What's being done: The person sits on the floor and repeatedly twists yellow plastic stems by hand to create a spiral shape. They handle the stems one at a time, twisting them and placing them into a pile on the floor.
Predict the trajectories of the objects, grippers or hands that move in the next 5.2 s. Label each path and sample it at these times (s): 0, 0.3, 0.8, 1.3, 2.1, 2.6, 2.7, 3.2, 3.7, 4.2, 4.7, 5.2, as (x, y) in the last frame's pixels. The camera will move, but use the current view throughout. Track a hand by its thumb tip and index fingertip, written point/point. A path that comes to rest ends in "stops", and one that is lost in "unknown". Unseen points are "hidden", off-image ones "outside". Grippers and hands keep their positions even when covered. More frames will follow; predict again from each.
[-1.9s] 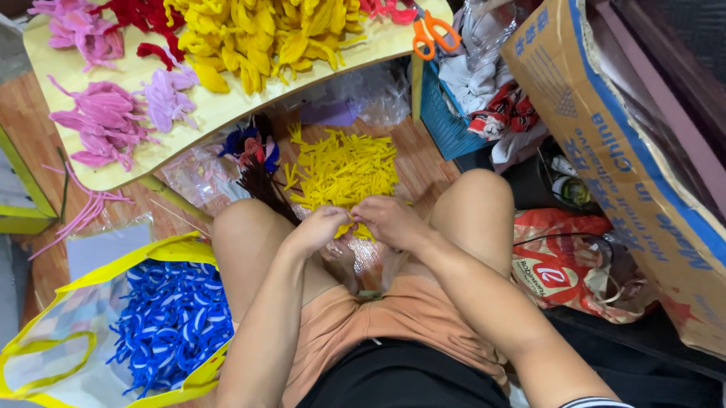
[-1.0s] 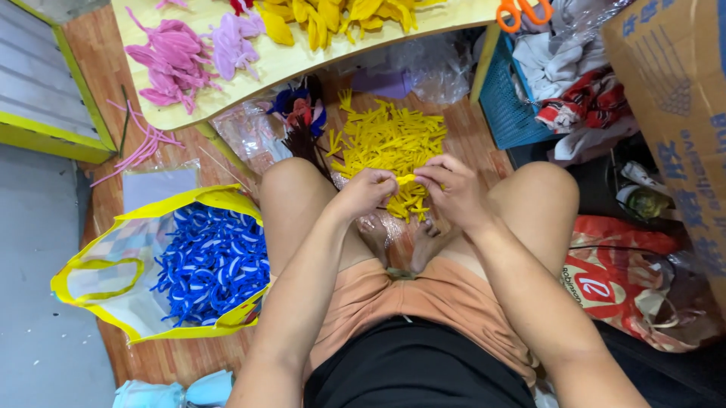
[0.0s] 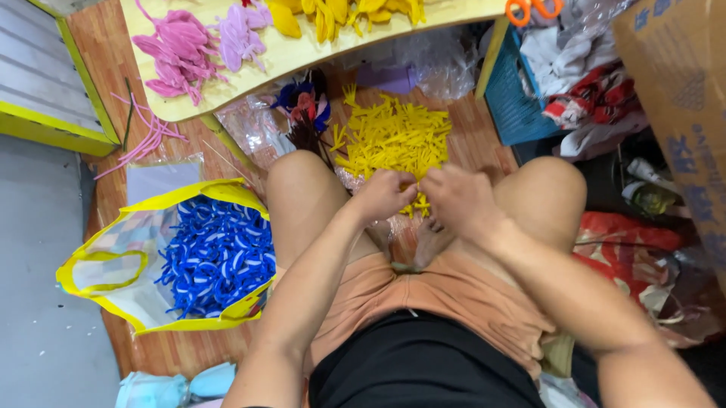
yellow pipe-cleaner petal: (419, 193) (423, 197) (403, 186) (407, 197) (402, 196) (404, 191) (390, 166) (401, 155) (397, 171) (403, 163) (401, 166) (398, 168)
left hand: (416, 192)/(418, 195) (414, 197)/(420, 205) (402, 182)/(406, 190) (407, 191)/(406, 204) (399, 191)/(401, 200) (401, 191)/(405, 194) (402, 174)/(395, 158) (411, 167)/(409, 156) (406, 160)/(410, 154) (406, 173)/(405, 162) (402, 177)/(407, 156) (408, 170)/(410, 156)
right hand: (430, 190)/(430, 194) (420, 186)/(419, 186) (413, 189)/(414, 189) (409, 189)/(408, 180) (412, 189)/(404, 193) (408, 184)/(408, 196) (409, 175)/(407, 187) (404, 176)/(402, 186) (403, 184)/(402, 197) (413, 176)/(404, 185) (411, 181)/(404, 191) (411, 182)/(412, 196)

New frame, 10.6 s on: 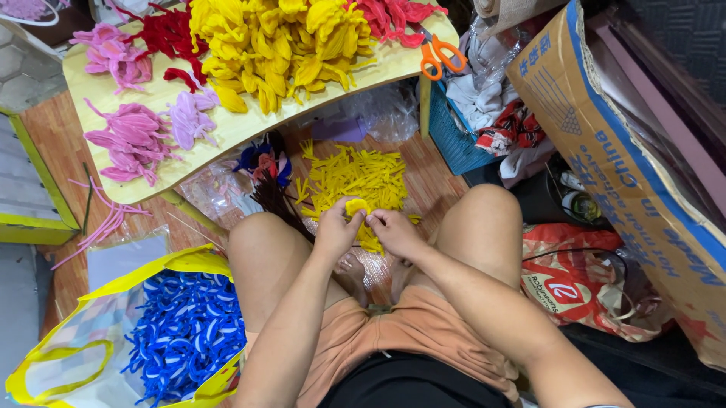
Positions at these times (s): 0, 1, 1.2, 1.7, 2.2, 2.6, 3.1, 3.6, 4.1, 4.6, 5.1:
yellow pipe-cleaner petal: (356, 206) (372, 197) (378, 152) (351, 16) (349, 35) hidden hidden hidden hidden hidden hidden
yellow twisted pipe-cleaner stem with strands: hidden hidden hidden hidden hidden hidden hidden (383, 247) (354, 197) (386, 223) (375, 211)
left hand: (365, 213)/(363, 198) (349, 194)/(347, 188) (354, 198)/(354, 192) (364, 193)/(368, 194) (363, 186)/(368, 186) (352, 202)/(350, 196) (361, 213)/(362, 210) (359, 214)/(361, 209) (349, 199)/(350, 192) (392, 233)/(389, 214) (363, 209)/(363, 203)
right hand: (370, 217)/(369, 228) (389, 206)/(384, 193) (396, 160)/(390, 148) (376, 11)/outside (383, 16)/(393, 20) (404, 203)/(401, 204) (379, 261)/(384, 248) (373, 252)/(379, 245) (370, 249)/(364, 227) (397, 225)/(399, 210) (404, 213)/(406, 214)

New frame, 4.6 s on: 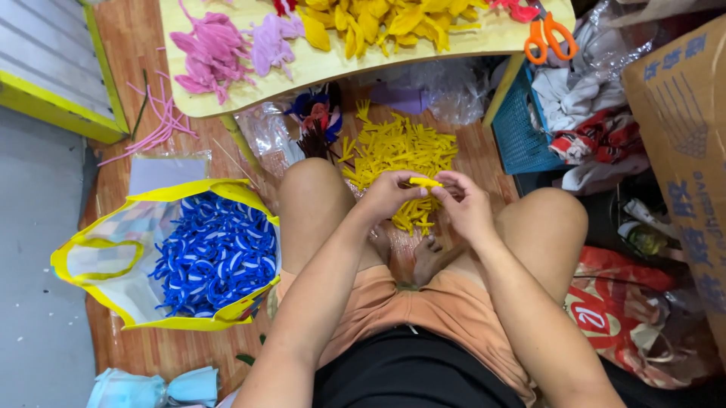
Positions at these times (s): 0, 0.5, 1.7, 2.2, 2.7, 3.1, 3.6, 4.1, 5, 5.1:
yellow twisted pipe-cleaner stem with strands: (424, 184) (417, 171) (435, 174) (449, 170) (425, 187) (415, 176) (413, 177) (409, 173) (402, 183) (404, 179)
left hand: (428, 194)/(429, 176) (407, 165)/(408, 161) (421, 173)/(424, 166) (388, 154)/(390, 148) (420, 184)/(426, 181) (410, 175)/(415, 175) (416, 180)/(419, 177) (410, 173)/(412, 171) (413, 184)/(417, 181) (414, 177)/(414, 171)
right hand: (434, 188)/(440, 174) (443, 179)/(445, 180) (431, 170)/(433, 172) (448, 168)/(447, 171) (424, 182)/(425, 187) (423, 197)/(428, 186) (431, 188)/(433, 180) (428, 190)/(433, 177) (430, 184)/(430, 177) (433, 185)/(433, 177)

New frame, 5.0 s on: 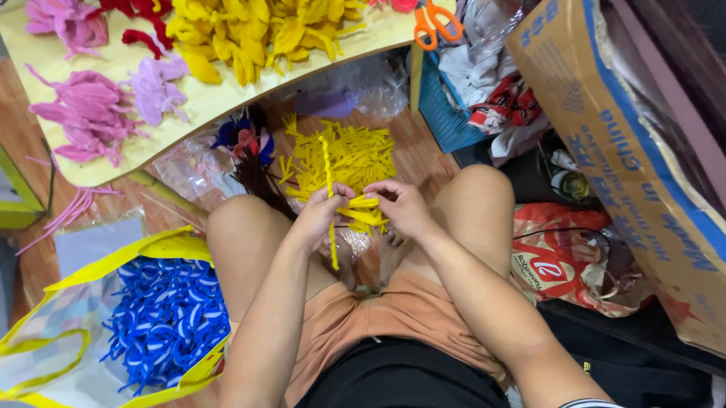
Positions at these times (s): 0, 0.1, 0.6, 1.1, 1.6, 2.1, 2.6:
yellow twisted pipe-cleaner stem with strands: (338, 202) (339, 197) (343, 194) (347, 188) (343, 187) (349, 185) (350, 187)
right hand: (366, 195)/(365, 188) (368, 196)/(367, 188) (365, 199)/(375, 170) (371, 198)/(371, 191) (375, 192)/(369, 191) (378, 188)/(377, 184) (376, 191)/(373, 187)

